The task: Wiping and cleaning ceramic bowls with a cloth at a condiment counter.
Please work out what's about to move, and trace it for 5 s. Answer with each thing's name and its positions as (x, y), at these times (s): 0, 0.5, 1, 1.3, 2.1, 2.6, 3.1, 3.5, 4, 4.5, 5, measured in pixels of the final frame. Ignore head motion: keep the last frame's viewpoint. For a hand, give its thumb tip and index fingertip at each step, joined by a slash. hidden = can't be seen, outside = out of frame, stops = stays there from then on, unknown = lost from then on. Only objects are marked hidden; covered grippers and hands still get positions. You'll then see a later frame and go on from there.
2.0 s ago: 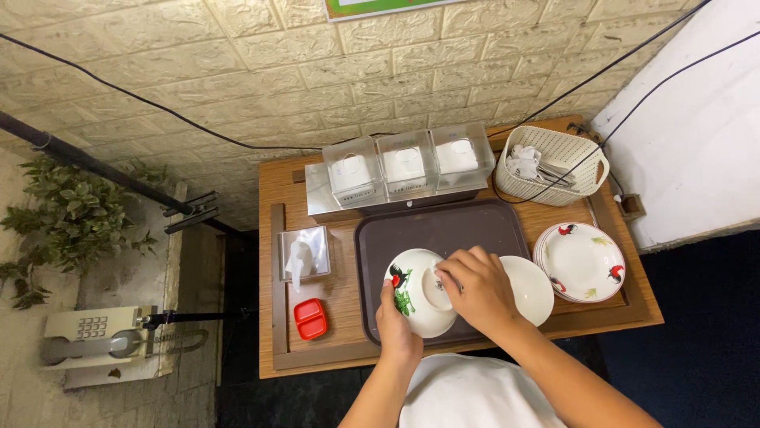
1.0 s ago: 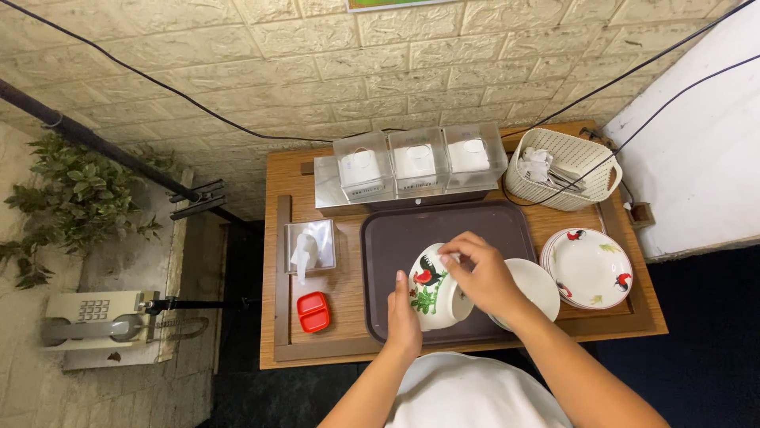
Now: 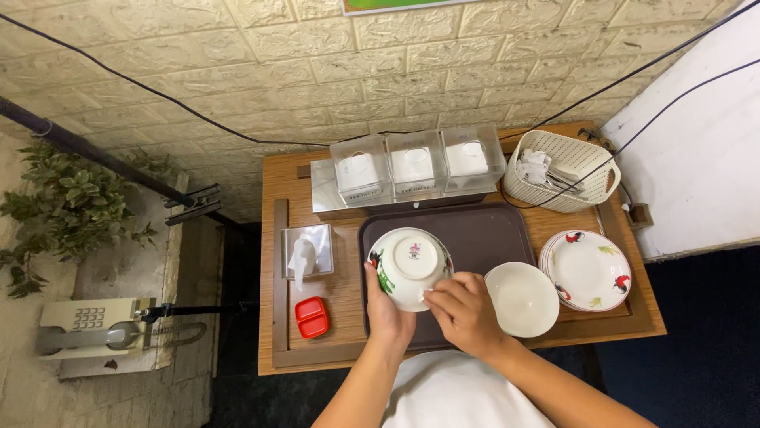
white ceramic bowl with rooster pattern: (410, 269) (423, 278) (424, 278) (424, 278) (424, 275) (432, 282) (405, 261) (425, 281) (412, 271) (430, 284) (435, 280)
small white tissue wad: (425, 296) (443, 265) (432, 277) (425, 286) (444, 238) (439, 236) (418, 300) (432, 253) (427, 285) (433, 283) (470, 271)
left hand: (364, 265)/(394, 248) (383, 270)/(413, 257) (386, 266)/(412, 254) (384, 267)/(412, 256) (386, 270)/(411, 269) (410, 280)/(427, 289) (367, 264)/(390, 248) (400, 272)/(422, 269) (380, 267)/(401, 259) (411, 270)/(430, 279) (396, 269)/(420, 260)
right hand: (428, 303)/(426, 294) (444, 271)/(445, 266) (429, 275)/(427, 268) (431, 285)/(430, 279) (452, 243)/(446, 239) (449, 239)/(443, 237) (425, 305)/(425, 297) (436, 260)/(436, 254) (432, 295)/(428, 286) (439, 294)/(438, 290) (474, 280)/(474, 274)

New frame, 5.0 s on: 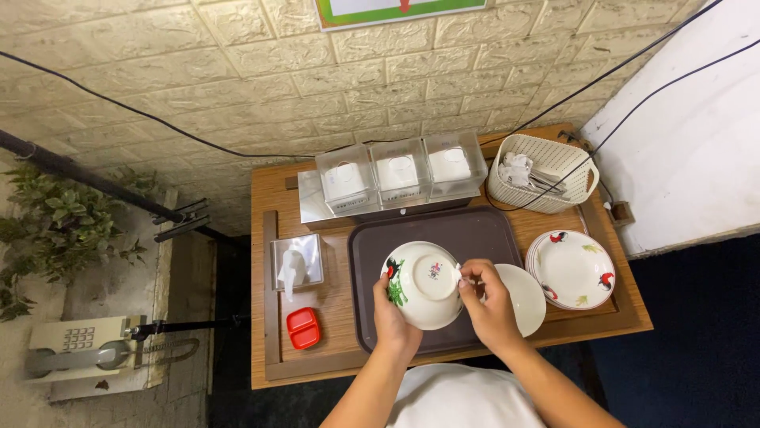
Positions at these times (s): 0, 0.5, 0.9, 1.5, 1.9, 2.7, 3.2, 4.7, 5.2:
white ceramic bowl with rooster pattern: (424, 284) (497, 278) (541, 276) (566, 268) (575, 265) (550, 264) (538, 260) (551, 262) (578, 275)
small white tissue wad: (457, 273) (516, 254) (574, 262) (618, 257) (610, 224) (576, 229) (593, 264) (600, 250) (618, 268)
left hand: (385, 275)/(408, 264) (472, 260)/(488, 258) (508, 263)/(524, 254) (536, 262)/(545, 251) (543, 262)/(554, 255) (526, 271)/(535, 261) (511, 265)/(525, 249) (521, 261)/(532, 247) (556, 259)/(573, 257)
right hand: (462, 282)/(461, 276) (522, 262)/(523, 254) (581, 268)/(575, 258) (625, 265)/(621, 258) (619, 229)/(612, 223) (585, 232)/(574, 233) (598, 272)/(597, 263) (605, 254)/(606, 249) (624, 271)/(621, 268)

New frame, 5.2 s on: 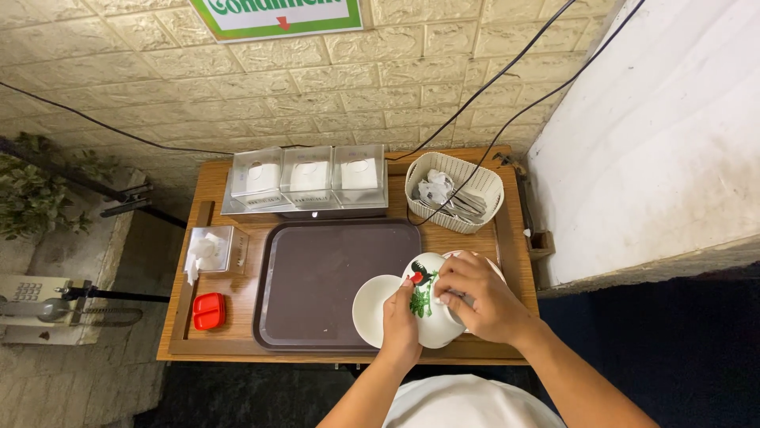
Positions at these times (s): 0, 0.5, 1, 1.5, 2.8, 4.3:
white ceramic bowl with rooster pattern: (432, 300) (429, 282) (491, 307) (378, 266) (286, 287) (286, 287)
white ceramic bowl with rooster pattern: (378, 310) (378, 310) (378, 310) (378, 310) (367, 310) (338, 295)
small white tissue wad: (437, 296) (480, 284) hidden hidden hidden hidden
left hand: (408, 281)/(429, 281) (401, 275)/(422, 280) (464, 341)/(472, 337) (361, 305)/(355, 278) (334, 306)/(330, 305) (325, 268)/(358, 272)
right hand: (441, 300)/(441, 296) (486, 283)/(480, 282) (539, 294)/(524, 315) (412, 258)/(415, 270) (406, 297)/(424, 301) (399, 282)/(405, 295)

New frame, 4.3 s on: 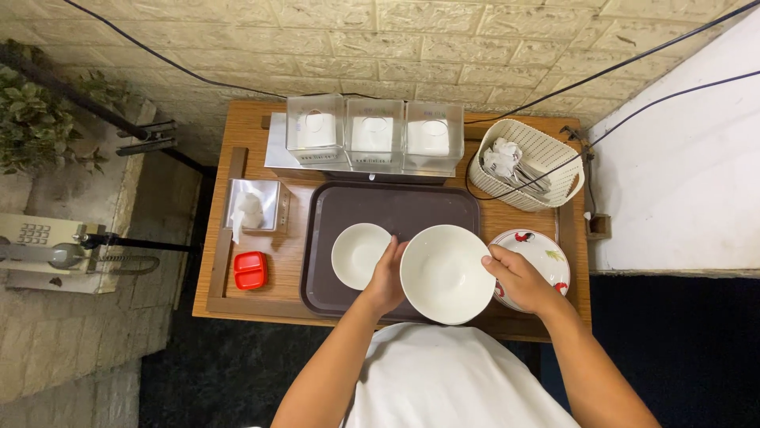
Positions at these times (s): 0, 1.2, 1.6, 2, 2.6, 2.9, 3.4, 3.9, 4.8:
white ceramic bowl with rooster pattern: (448, 275) (452, 272) (449, 270) (452, 272) (450, 273) (442, 265) (432, 256) (432, 259) (425, 257)
small white tissue wad: hidden (458, 224) (448, 222) (451, 227) (452, 218) (464, 231) (453, 235) (429, 240) (419, 287)
left hand: (391, 235)/(422, 242) (405, 240)/(451, 241) (401, 235)/(445, 235) (403, 235)/(445, 237) (403, 234)/(447, 237) (392, 230)/(441, 231) (382, 230)/(413, 217) (384, 235)/(411, 216) (375, 240)/(399, 224)
right hand: (483, 259)/(485, 273) (462, 232)/(462, 229) (454, 232)/(454, 227) (455, 235)/(454, 232) (459, 227)/(461, 221) (470, 239)/(474, 236) (453, 245)/(454, 239) (431, 252)/(428, 244) (429, 292)/(429, 289)

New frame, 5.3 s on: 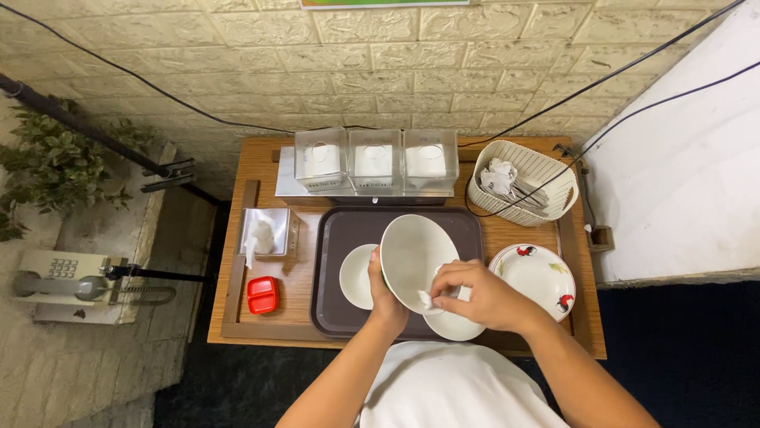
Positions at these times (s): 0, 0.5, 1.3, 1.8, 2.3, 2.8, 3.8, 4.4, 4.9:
white ceramic bowl with rooster pattern: (420, 264) (444, 288) (437, 278) (434, 278) (428, 276) (444, 286) (448, 289) (432, 279) (416, 279)
small white tissue wad: (426, 298) (428, 251) (429, 300) (421, 296) (412, 299) (421, 257) (434, 235) (421, 311) (423, 309)
left hand: (375, 253)/(402, 241) (404, 251)/(450, 255) (392, 259)/(420, 245) (394, 270)/(413, 249) (388, 268)/(404, 247) (397, 266)/(424, 251) (399, 269)/(425, 254) (386, 274)/(410, 250) (371, 273)/(395, 253)
right hand: (436, 305)/(439, 301) (434, 258)/(431, 253) (439, 308)/(430, 304) (420, 304)/(418, 296) (417, 306)/(413, 303) (424, 270)/(424, 262) (439, 245)/(441, 236) (429, 317)/(424, 311) (432, 312)/(429, 308)

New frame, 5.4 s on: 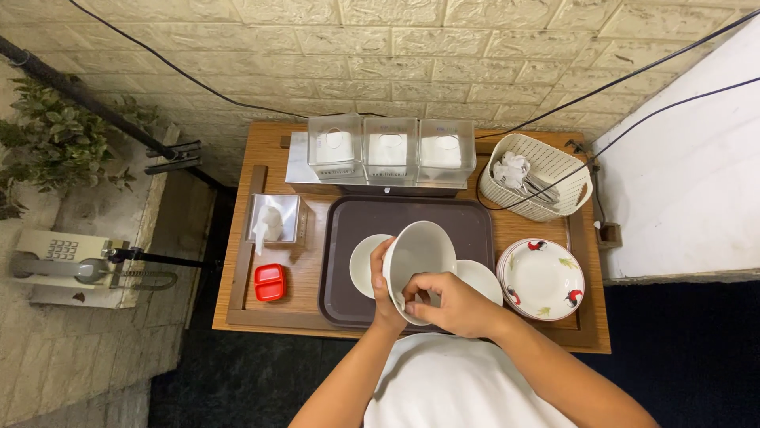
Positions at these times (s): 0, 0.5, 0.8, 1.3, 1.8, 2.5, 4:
white ceramic bowl with rooster pattern: (420, 270) (414, 270) (407, 269) (386, 276) (394, 291) (382, 263) (383, 259)
small white tissue wad: (403, 298) (410, 306) (404, 320) (458, 265) hidden hidden (505, 280)
left hand: (380, 278)/(395, 242) (369, 288)/(382, 238) (358, 285)/(377, 239) (341, 275)/(371, 254) (359, 278)/(372, 271) (361, 260)/(352, 240) (444, 290)/(437, 294)
right hand: (408, 311)/(409, 310) (422, 311)/(418, 305) (415, 326)/(413, 319) (458, 264)/(451, 270) (410, 275)/(421, 278) (400, 254)/(418, 262) (500, 280)/(513, 289)

